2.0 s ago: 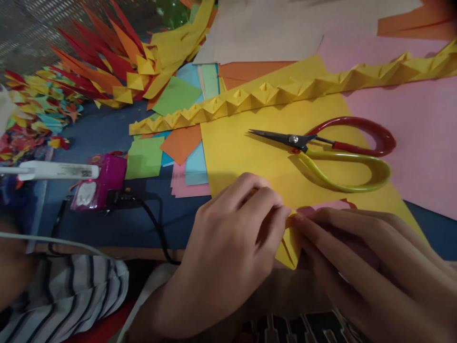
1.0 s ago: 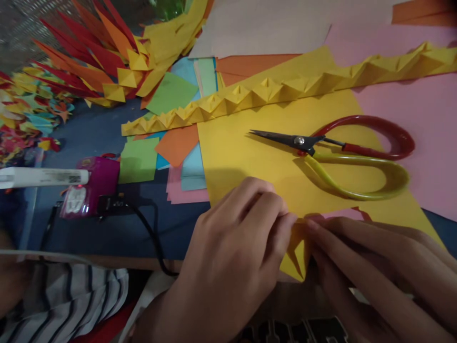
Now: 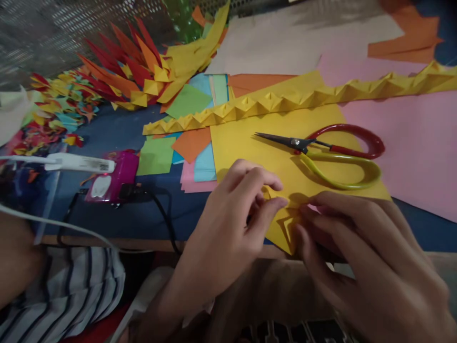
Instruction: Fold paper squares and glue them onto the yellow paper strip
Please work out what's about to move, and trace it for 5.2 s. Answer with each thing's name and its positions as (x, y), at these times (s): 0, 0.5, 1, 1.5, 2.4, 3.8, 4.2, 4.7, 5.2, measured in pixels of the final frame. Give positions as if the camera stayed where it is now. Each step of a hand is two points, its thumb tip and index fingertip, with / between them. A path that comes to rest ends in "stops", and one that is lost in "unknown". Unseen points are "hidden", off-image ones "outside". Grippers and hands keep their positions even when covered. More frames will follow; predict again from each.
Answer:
small folded yellow paper piece: (283, 223) (277, 236) (283, 229) (278, 232) (279, 237) (274, 233) (289, 236) (297, 234) (296, 233)
left hand: (271, 196)/(278, 194) (266, 232)/(270, 218) (268, 224)/(279, 221) (269, 212)/(274, 214) (275, 207)/(281, 212) (249, 221)/(260, 213) (275, 225)/(274, 216) (278, 218)/(287, 212) (289, 210)/(291, 216)
right hand: (306, 231)/(309, 224) (300, 246)/(294, 250) (289, 265)/(285, 259) (306, 253)/(289, 230) (308, 248)/(282, 236) (295, 236)/(293, 229) (304, 252)/(309, 254) (323, 239)/(327, 252) (322, 237)/(311, 233)

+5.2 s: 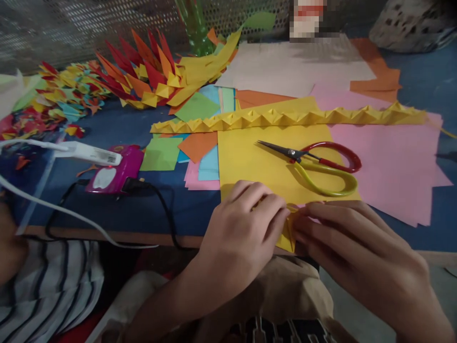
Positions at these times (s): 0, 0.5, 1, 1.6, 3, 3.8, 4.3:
left hand: (284, 209)/(284, 215) (283, 203)/(279, 214) (283, 203)/(278, 216) (266, 219)/(277, 209) (277, 217)/(282, 217) (282, 202)/(281, 206) (279, 197)/(279, 206)
right hand: (310, 235)/(301, 230) (305, 235)/(297, 217) (302, 238)/(292, 211) (303, 238)/(294, 212) (298, 248)/(296, 249) (312, 238)/(298, 223) (309, 238)/(296, 219)

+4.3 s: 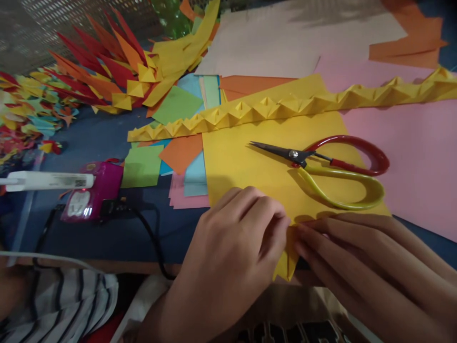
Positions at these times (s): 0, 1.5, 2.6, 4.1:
small folded yellow paper piece: (288, 255) (280, 250) (272, 252) (273, 249)
left hand: (281, 216)/(281, 226) (267, 233)/(280, 223) (246, 237)/(251, 232) (279, 296)/(276, 238)
right hand: (321, 261)/(303, 241) (305, 264)/(296, 245) (306, 258)/(291, 257) (313, 276)/(289, 261)

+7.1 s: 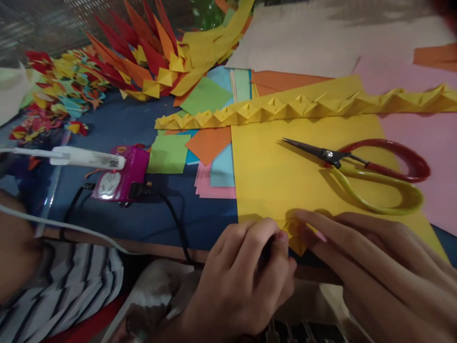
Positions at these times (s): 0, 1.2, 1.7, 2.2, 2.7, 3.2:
small folded yellow paper piece: (298, 235) (333, 269) outside hidden outside hidden
long yellow strip of folded paper: (313, 106) (313, 106) (313, 106) (313, 106) (277, 106) (313, 112)
left hand: (278, 253)/(283, 237) (306, 271)/(312, 269) outside unknown

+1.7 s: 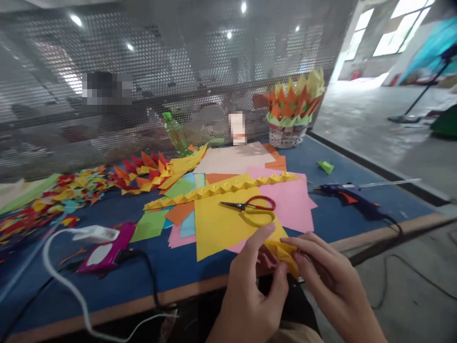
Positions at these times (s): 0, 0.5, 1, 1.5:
small folded yellow paper piece: (283, 255) (285, 235) (328, 204) hidden
left hand: (279, 264)/(271, 234) (284, 235)/(281, 239) (292, 179)/(289, 169) (281, 185)/(284, 182)
right hand: (294, 257)/(282, 244) (296, 245)/(289, 223) (332, 212)/(330, 211) unknown

